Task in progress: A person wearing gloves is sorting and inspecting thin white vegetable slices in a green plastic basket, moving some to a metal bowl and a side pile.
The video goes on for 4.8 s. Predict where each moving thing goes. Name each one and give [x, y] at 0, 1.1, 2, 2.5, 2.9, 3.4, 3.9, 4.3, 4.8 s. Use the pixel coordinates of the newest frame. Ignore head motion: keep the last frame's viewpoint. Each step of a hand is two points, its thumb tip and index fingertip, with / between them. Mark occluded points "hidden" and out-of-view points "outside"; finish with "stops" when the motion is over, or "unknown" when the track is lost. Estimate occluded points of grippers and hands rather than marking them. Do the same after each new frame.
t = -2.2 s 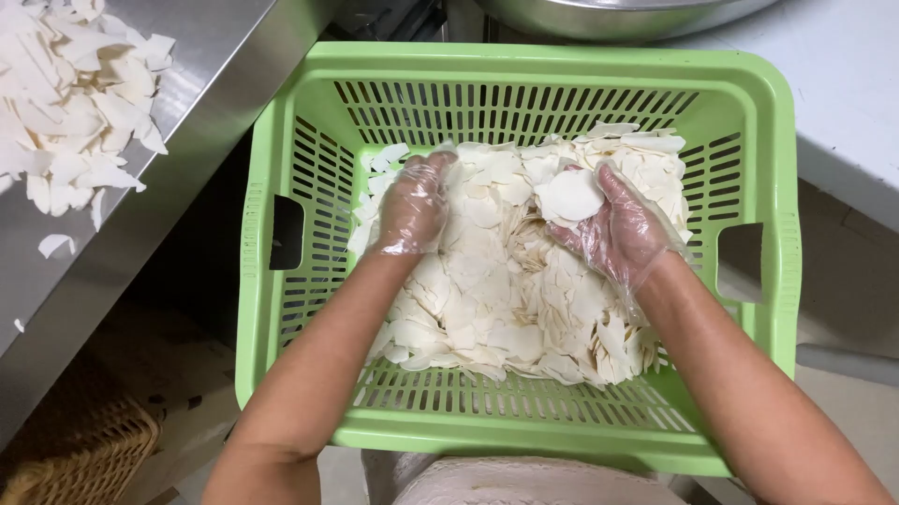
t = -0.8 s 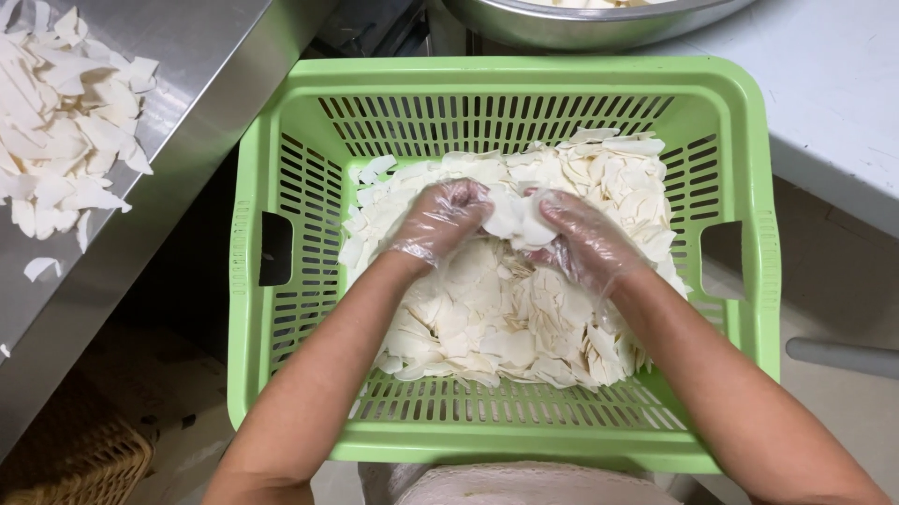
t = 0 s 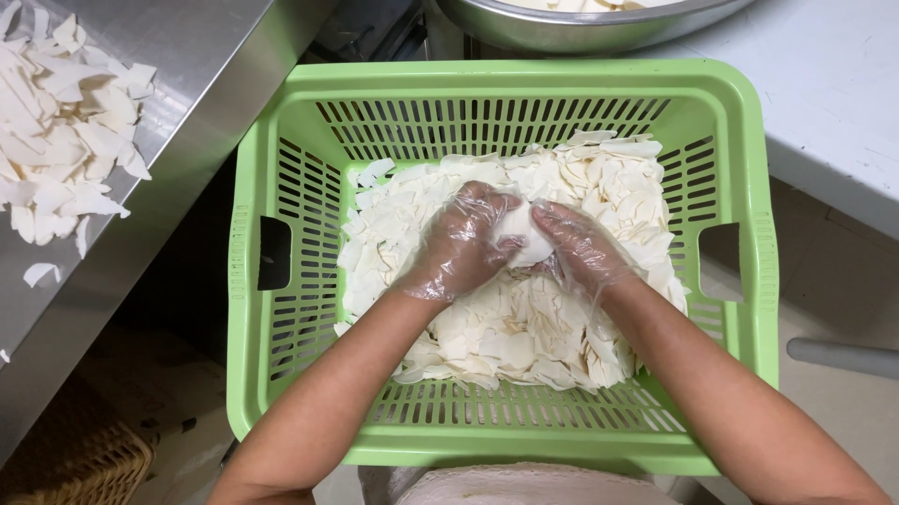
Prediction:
stack of round white slices: [525, 236] [532, 216] [663, 4] hidden hidden hidden hidden hidden hidden
stack of round white slices: hidden hidden hidden hidden hidden hidden [527, 222] [531, 228] [530, 245]
left hand: [517, 240]/[514, 206] [92, 78]/[82, 86] [288, 172]/[266, 130] [348, 173]/[345, 135] [473, 236]/[472, 254] [497, 217]/[490, 218] [498, 223]/[507, 210] [500, 220]/[497, 189] [509, 222]/[510, 224]
right hand: [551, 209]/[548, 205] [538, 207]/[540, 190] outside outside [650, 143]/[653, 117] [636, 158]/[632, 139] [546, 219]/[538, 212] [553, 216]/[546, 215] [550, 228]/[546, 229]

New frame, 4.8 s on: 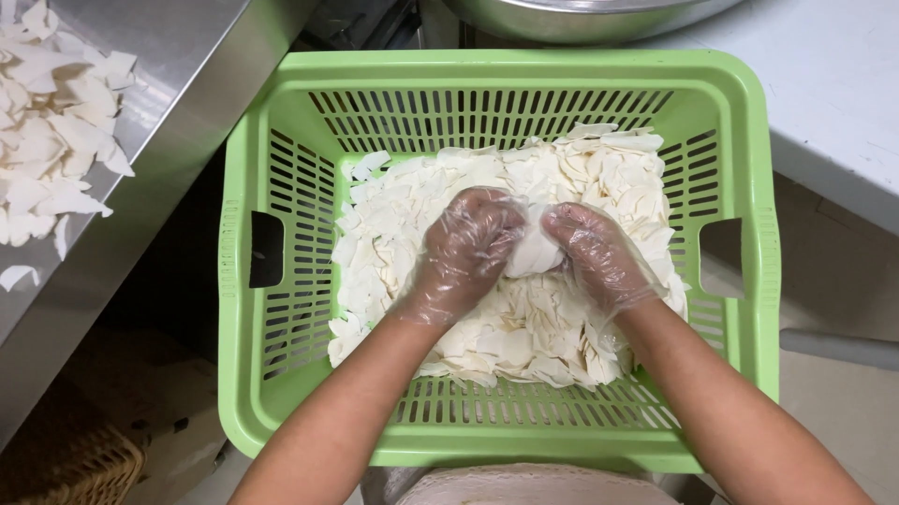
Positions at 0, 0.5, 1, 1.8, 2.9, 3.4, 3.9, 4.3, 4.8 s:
stack of round white slices: [534, 244] [534, 244] [533, 236] [533, 227] [534, 225] [539, 222] [587, 229] [573, 235] [568, 246]
left hand: [514, 221]/[515, 224] [522, 234]/[524, 215] [485, 206]/[489, 206] [538, 243]/[523, 227] [513, 254]/[507, 247] [11, 128]/outside [149, 79]/[117, 42] [574, 249]/[571, 208] [530, 237]/[530, 219]
right hand: [553, 226]/[549, 227] [550, 225]/[546, 227] [554, 211]/[548, 208] [562, 210]/[559, 206] [546, 212]/[545, 208] [566, 210]/[541, 199] [593, 197]/[575, 207] [584, 217]/[569, 221] [568, 215]/[542, 218]

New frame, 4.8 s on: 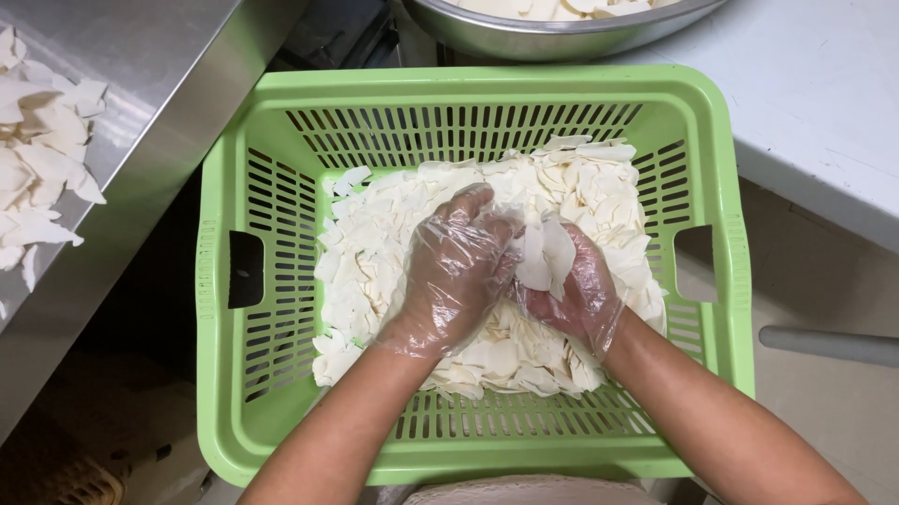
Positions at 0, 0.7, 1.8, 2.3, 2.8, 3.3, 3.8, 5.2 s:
stack of round white slices: [545, 257] [537, 261] [526, 290] [524, 287] [501, 278] [511, 269] [532, 285] [504, 213]
left hand: [505, 251]/[505, 232] [501, 228]/[503, 230] [495, 254]/[498, 258] [498, 241]/[499, 250] [246, 36]/[243, 40] outside [521, 242]/[525, 240] [493, 229]/[488, 234]
right hand: [543, 226]/[519, 231] [564, 226]/[501, 221] [537, 224]/[489, 247] [539, 216]/[479, 240] [533, 217]/[466, 231] [559, 207]/[484, 217] [563, 202]/[481, 233] [565, 201]/[513, 194]

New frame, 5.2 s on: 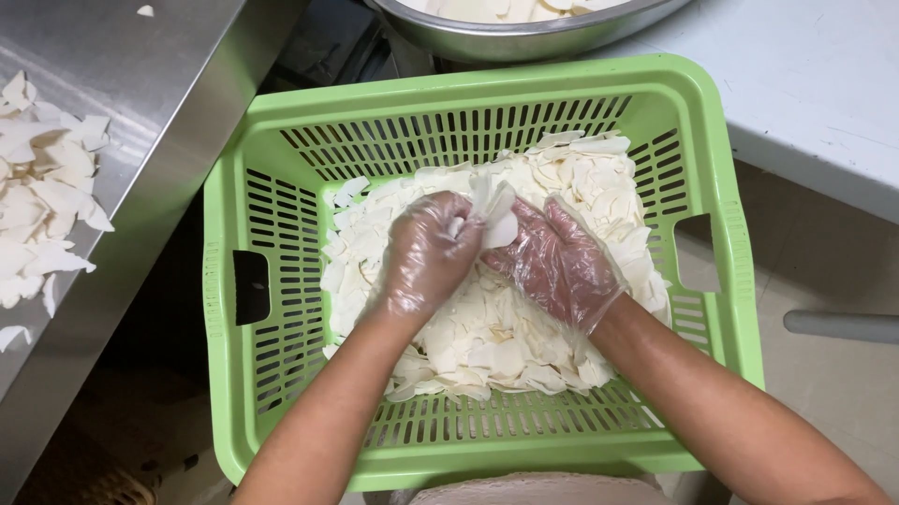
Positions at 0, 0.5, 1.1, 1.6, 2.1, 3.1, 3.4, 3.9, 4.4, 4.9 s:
stack of round white slices: [494, 216] [524, 224] [527, 227] [512, 227] [514, 224] [513, 223] [521, 231] stops
small bunch of white slice scraps: hidden hidden hidden [441, 219] [462, 230] [410, 188] [93, 137] hidden hidden hidden
left hand: [482, 232]/[479, 238] [512, 242]/[504, 262] [499, 222]/[495, 239] [470, 208]/[468, 196] [497, 238]/[483, 205] [403, 186]/[404, 176] [78, 129]/[66, 122] outside [49, 171]/outside outside
right hand: [555, 200]/[505, 195] [564, 217]/[529, 217] [565, 184]/[512, 186] [528, 214]/[520, 205] [537, 210]/[530, 204] [549, 192]/[513, 195] [554, 201]/[520, 202] [555, 201]/[531, 202] stops

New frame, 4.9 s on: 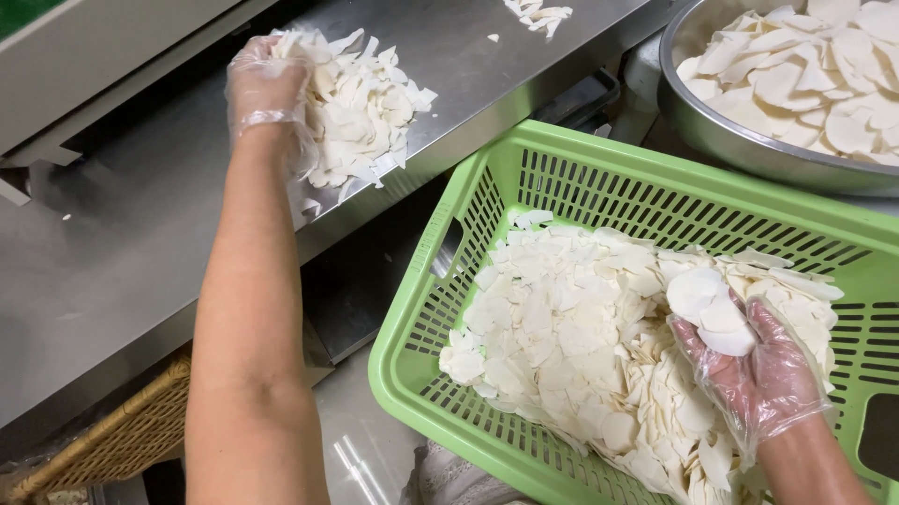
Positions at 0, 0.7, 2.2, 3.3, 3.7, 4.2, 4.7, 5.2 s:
stack of round white slices: [711, 310] [714, 307] [827, 255] hidden hidden hidden hidden hidden
left hand: [298, 63]/[299, 51] [344, 118]/[297, 40] [546, 156]/[575, 140] [624, 343]/[623, 342] [652, 369]/[648, 370] [603, 304]/[602, 305] [584, 318]/[583, 318] [577, 316]/[579, 322]
right hand: [760, 301]/[728, 293] [766, 300]/[729, 290] outside/[840, 236] [715, 364]/[712, 358] [718, 415]/[705, 388] [669, 418]/[688, 389] [701, 409]/[707, 404] [734, 343]/[718, 331]

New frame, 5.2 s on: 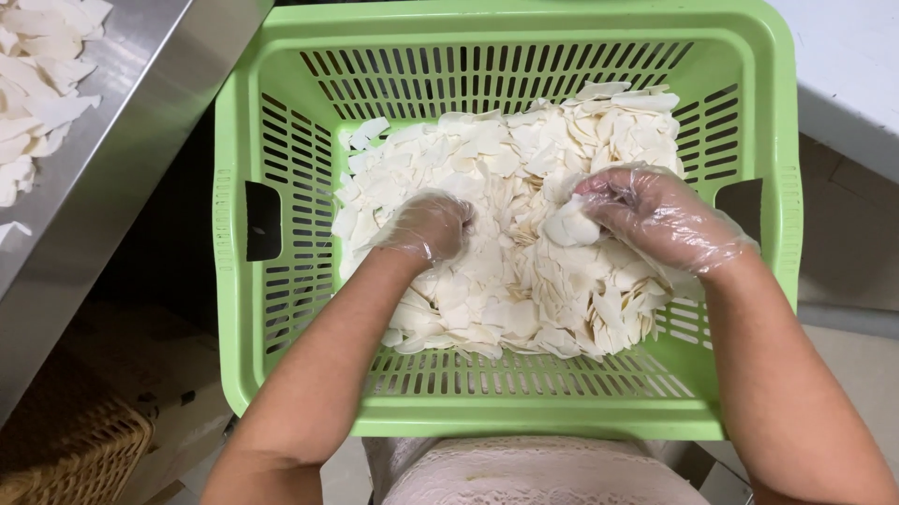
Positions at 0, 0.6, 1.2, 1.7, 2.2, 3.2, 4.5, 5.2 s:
few thin white slices: [570, 224] [546, 218] [546, 214] [549, 210] [561, 180] hidden hidden hidden
handful of white slice pieces: hidden [486, 224] [481, 202] [480, 195] [475, 216] [441, 196] [467, 201] [425, 185]
left hand: [454, 230]/[459, 233] [464, 216]/[468, 215] [462, 208]/[468, 206] [473, 187]/[491, 182] [456, 153]/[505, 170] [458, 204]/[455, 206] [486, 186]/[491, 175] [425, 144]/[437, 136]
right hand: [591, 207]/[576, 199] [576, 203]/[563, 189] [566, 199]/[551, 185] [579, 201]/[563, 183] [581, 177]/[578, 157] [588, 166]/[587, 144] [573, 259]/[570, 242] [526, 242]/[523, 227]

